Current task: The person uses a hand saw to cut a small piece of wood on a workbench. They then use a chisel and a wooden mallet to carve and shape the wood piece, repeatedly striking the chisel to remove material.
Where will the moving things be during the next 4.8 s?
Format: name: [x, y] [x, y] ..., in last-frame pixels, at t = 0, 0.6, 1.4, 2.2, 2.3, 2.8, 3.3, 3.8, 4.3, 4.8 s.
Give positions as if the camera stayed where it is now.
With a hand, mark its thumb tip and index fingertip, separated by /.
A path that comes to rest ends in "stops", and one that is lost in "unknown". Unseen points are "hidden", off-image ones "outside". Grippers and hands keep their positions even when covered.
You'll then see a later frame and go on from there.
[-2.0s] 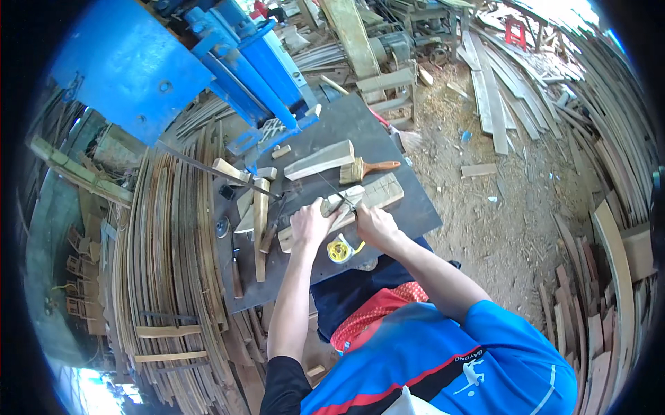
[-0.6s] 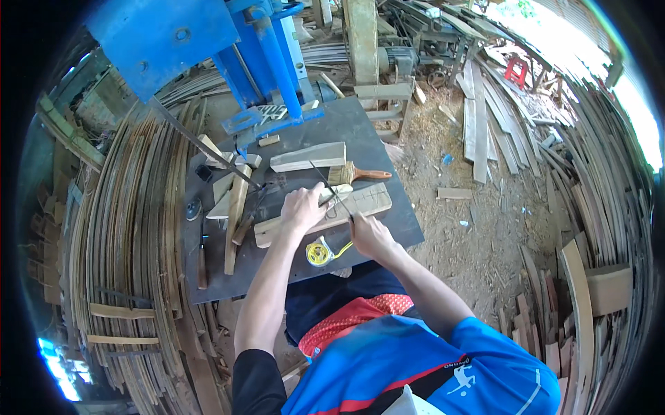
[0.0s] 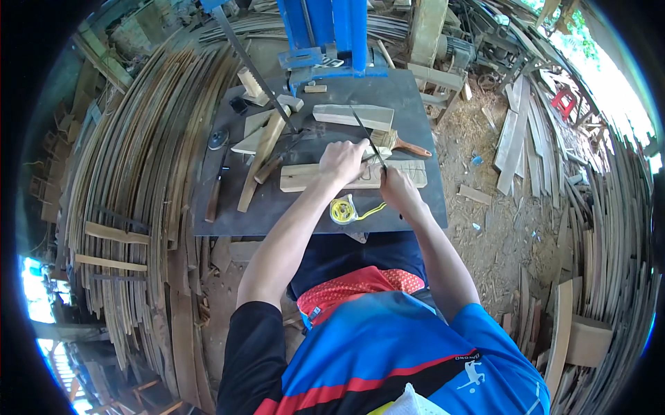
black-handled saw-like file: [371, 142] [433, 227] [404, 191] [356, 181] [367, 170] [369, 136] [334, 133] [352, 146] stops
small marked wood piece: [373, 155] [369, 152] [344, 169] [352, 174] [350, 177] [345, 182] [345, 182] [332, 189] [336, 176] [332, 164]
chisel with thick wooden handle: [272, 164] [272, 164] [272, 164] [272, 164] [272, 164] [272, 175] [252, 171] [265, 164] [250, 177] [267, 179]
left hand: [371, 162]/[363, 148] [364, 160]/[354, 144] [349, 163]/[331, 150] [367, 186]/[340, 149] [349, 182]/[323, 155] [276, 186]/[265, 171] [244, 175]/[233, 173] [242, 164]/[237, 159] [212, 181]/[212, 173] [231, 180]/[227, 168]
right hand: [381, 171]/[387, 177] [429, 232]/[437, 233] [411, 217]/[416, 215] [393, 198]/[396, 195] [402, 197]/[404, 195] [408, 146]/[407, 134] [375, 140]/[373, 128] [367, 193]/[361, 173] [351, 185]/[357, 174] [355, 176]/[351, 179]

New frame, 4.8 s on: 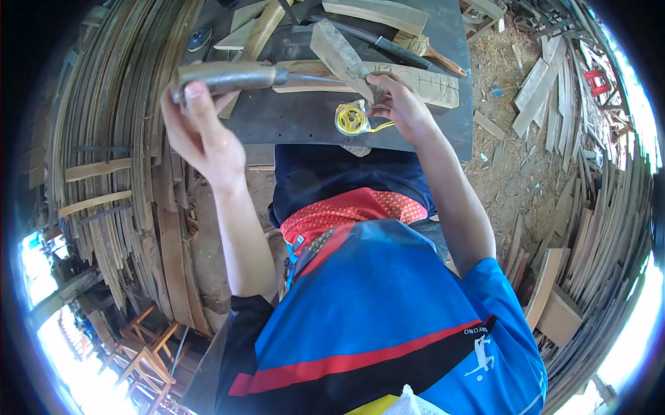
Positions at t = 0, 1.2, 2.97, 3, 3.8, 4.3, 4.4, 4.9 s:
small marked wood piece: [343, 60] [362, 60] [373, 76] stops
chisel with thick wooden handle: [249, 77] [255, 74] [354, 37] [355, 35] [368, 26] stops
left hand: [190, 85]/[191, 69] [208, 74]/[199, 64] [373, 27]/[367, 25] [376, 27]/[372, 30] [397, 17]/[389, 30] [390, 21]/[381, 33] stops
right hand: [374, 78]/[366, 81] [385, 88]/[366, 90] [390, 109]/[388, 113] stops

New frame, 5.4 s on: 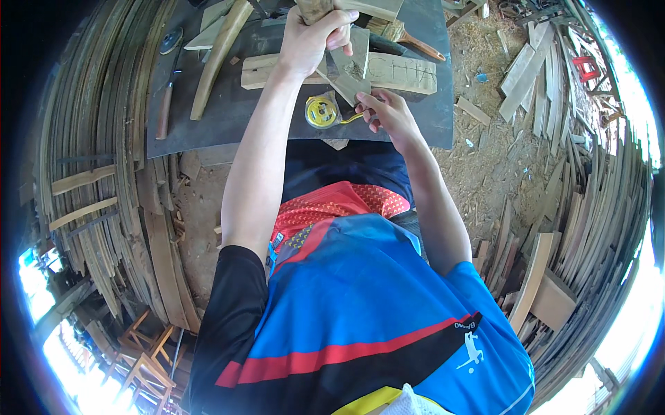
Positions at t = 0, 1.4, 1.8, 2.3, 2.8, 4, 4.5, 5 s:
chisel with thick wooden handle: [318, 18] [318, 18] [334, 18] [337, 17] [335, 16] [312, 16] [320, 16] [338, 17]
thick tapered wooden block (mallet): [372, 5] [372, 5] [372, 5] [372, 5] [372, 5] [372, 5] [372, 5] outside
left hand: [348, 9]/[339, 21] [355, 16]/[345, 27] [365, 21]/[348, 35] [368, 25]/[358, 36] [366, 22]/[356, 30] [345, 13]/[330, 28] [352, 17]/[343, 27] [365, 22]/[357, 30]
right hand: [361, 95]/[359, 101] [359, 94]/[358, 103] [359, 95]/[357, 101] [359, 97]/[357, 100] [363, 90]/[364, 101] [369, 75]/[373, 82] [370, 14]/outside [417, 47]/[433, 31]

